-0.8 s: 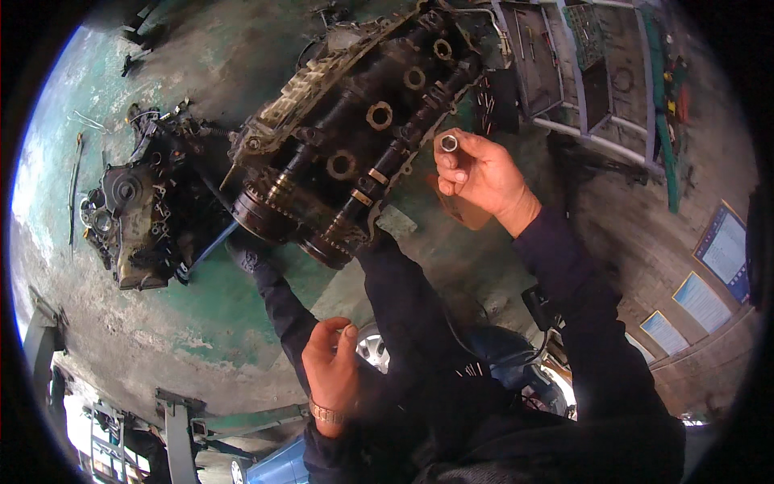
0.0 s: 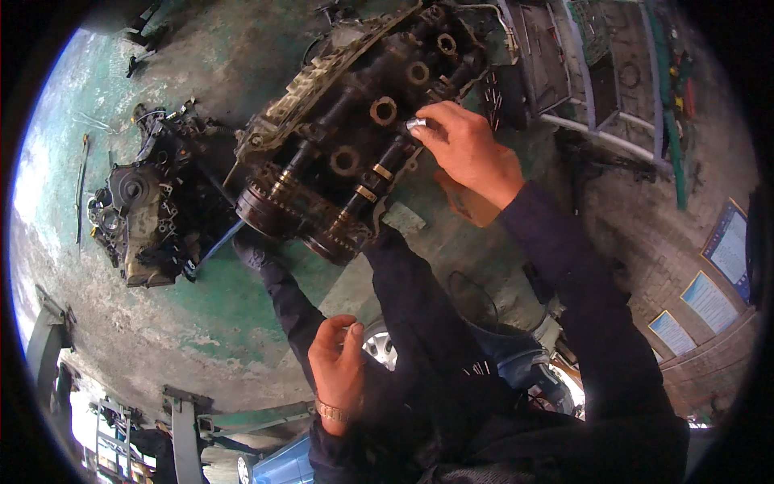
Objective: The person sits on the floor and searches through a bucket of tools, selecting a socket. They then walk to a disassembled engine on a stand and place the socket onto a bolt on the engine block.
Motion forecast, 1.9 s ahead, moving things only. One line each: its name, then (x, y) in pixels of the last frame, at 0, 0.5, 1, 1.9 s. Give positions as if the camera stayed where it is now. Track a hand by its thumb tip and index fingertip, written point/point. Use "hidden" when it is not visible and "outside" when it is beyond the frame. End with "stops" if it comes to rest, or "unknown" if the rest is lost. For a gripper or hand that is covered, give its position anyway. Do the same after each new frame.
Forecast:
left hand: (356, 323)/(356, 321) (357, 328)/(348, 311) (356, 329)/(348, 311) (369, 321)/(362, 306)

